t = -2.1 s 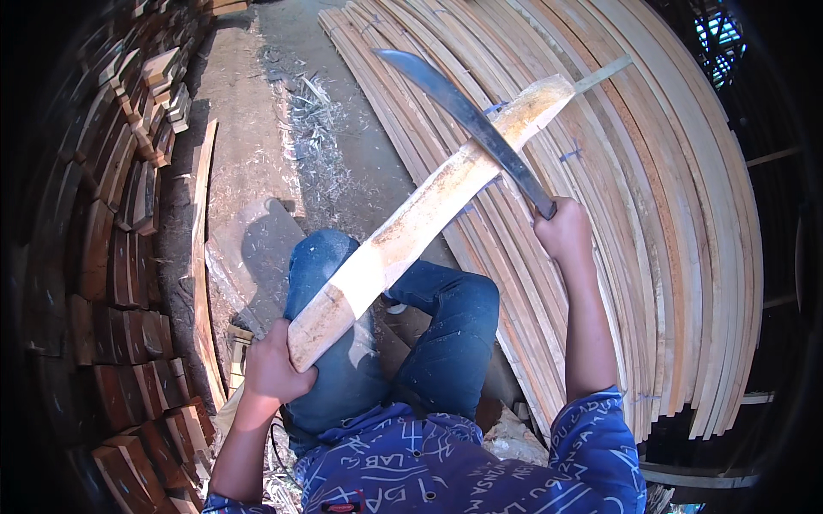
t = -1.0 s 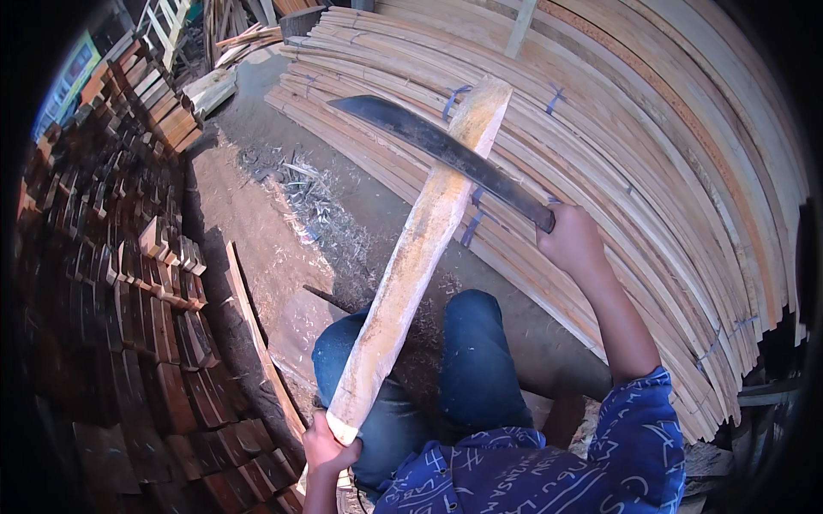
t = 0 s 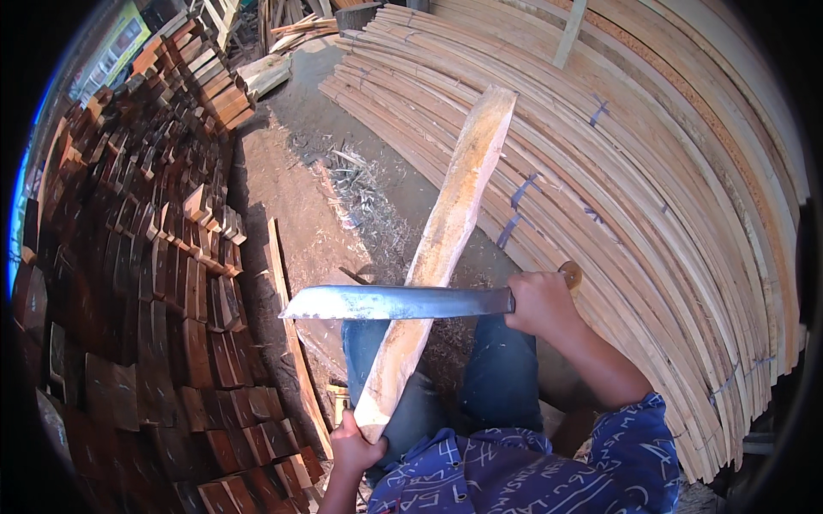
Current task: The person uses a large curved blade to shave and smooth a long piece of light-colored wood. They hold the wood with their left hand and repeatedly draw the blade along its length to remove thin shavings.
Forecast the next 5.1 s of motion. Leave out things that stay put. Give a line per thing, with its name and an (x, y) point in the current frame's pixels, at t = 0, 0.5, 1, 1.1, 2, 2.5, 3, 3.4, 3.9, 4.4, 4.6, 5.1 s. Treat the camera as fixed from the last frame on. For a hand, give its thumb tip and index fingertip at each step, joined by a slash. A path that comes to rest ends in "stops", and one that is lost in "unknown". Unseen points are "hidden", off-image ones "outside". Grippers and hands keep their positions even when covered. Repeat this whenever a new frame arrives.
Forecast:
large steel machete: (422, 303) (477, 201) (447, 268) (466, 255) (471, 264) (458, 270) (449, 279) (445, 293) (473, 262) (480, 261) (460, 280) (494, 255)
long light-colored piece of wood: (435, 257) (462, 273) (457, 277) (462, 275) (464, 278) stops
right hand: (515, 304)/(520, 293) (540, 285)/(548, 291) (476, 367)/(489, 371) (492, 350)/(504, 358) (481, 375)/(491, 375) (474, 370)/(492, 373) (478, 368)/(494, 374) (485, 373)/(504, 379) (504, 357)/(517, 363) (491, 369)/(505, 372) (501, 367)/(515, 368) (502, 365)/(515, 367)

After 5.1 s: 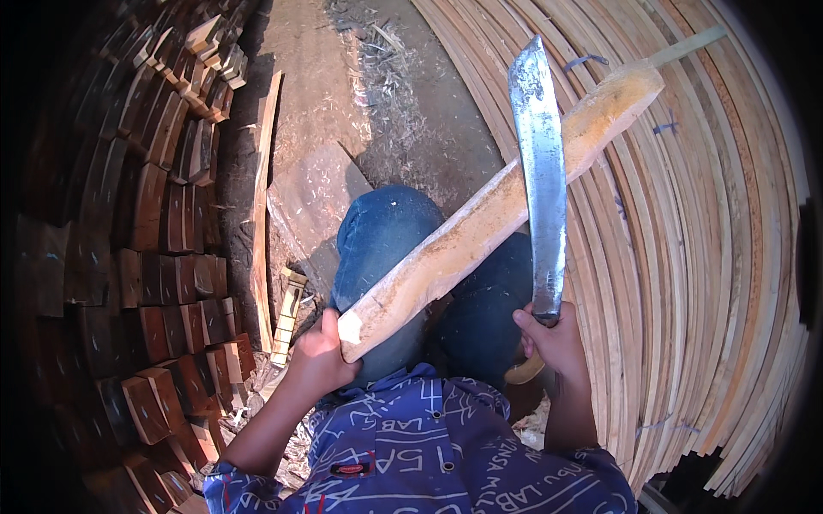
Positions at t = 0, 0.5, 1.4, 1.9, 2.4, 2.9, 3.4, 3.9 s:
large steel machete: (547, 199) (505, 224) (494, 213) (495, 214) (501, 214) (543, 206) (556, 208) (546, 218)
right hand: (509, 318)/(519, 325) (500, 337)/(509, 336) (482, 329)/(492, 327) (489, 326)/(498, 319) (504, 329)/(521, 300) (515, 326)/(536, 293) (517, 324)/(538, 291) (509, 328)/(531, 295)

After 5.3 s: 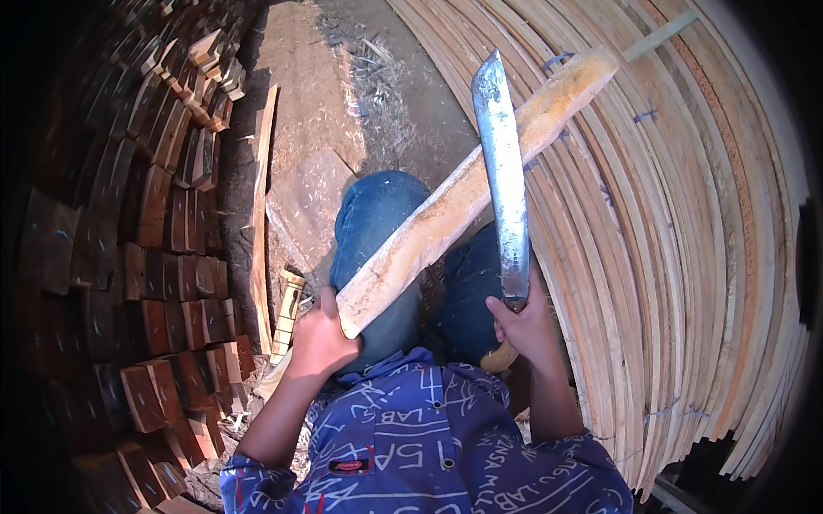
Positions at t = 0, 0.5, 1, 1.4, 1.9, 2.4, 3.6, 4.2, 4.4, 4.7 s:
large steel machete: (508, 198) (488, 213) (488, 217) (476, 225) (480, 214) (398, 265) (532, 234) (393, 224) (393, 242) (532, 141)
right hand: (487, 302)/(505, 274) (482, 313)/(503, 283) (493, 317)/(511, 285) (492, 326)/(511, 291) (491, 315)/(512, 287) (494, 291)/(496, 267) (601, 281)/(608, 298) (497, 265)/(505, 259) (495, 254)/(502, 246) (579, 229)/(588, 230)

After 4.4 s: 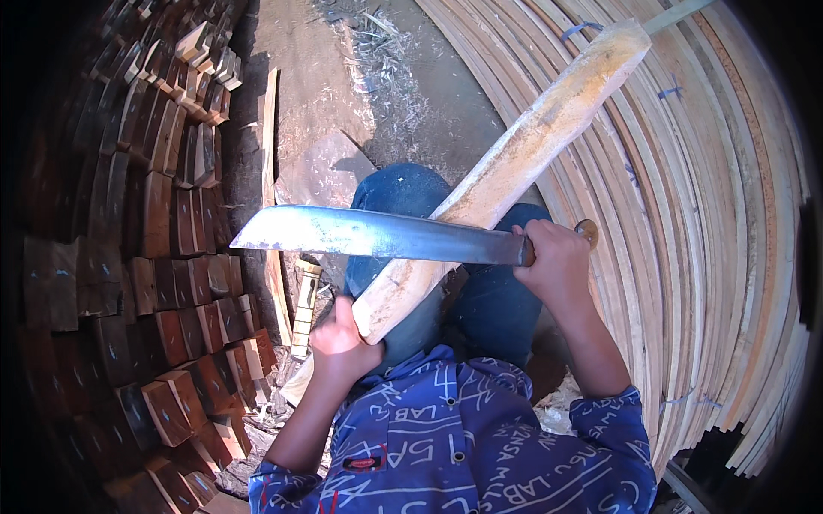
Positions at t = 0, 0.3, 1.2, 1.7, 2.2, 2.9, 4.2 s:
large steel machete: (411, 239) (559, 122) (561, 95) (536, 68) (590, 68) (508, 148) (528, 139)
right hand: (521, 250)/(529, 243) (609, 221)/(618, 222) (620, 195)/(628, 199) (613, 169)/(618, 165) (651, 165)/(656, 168) (613, 182)/(618, 173) (640, 192)/(645, 187)

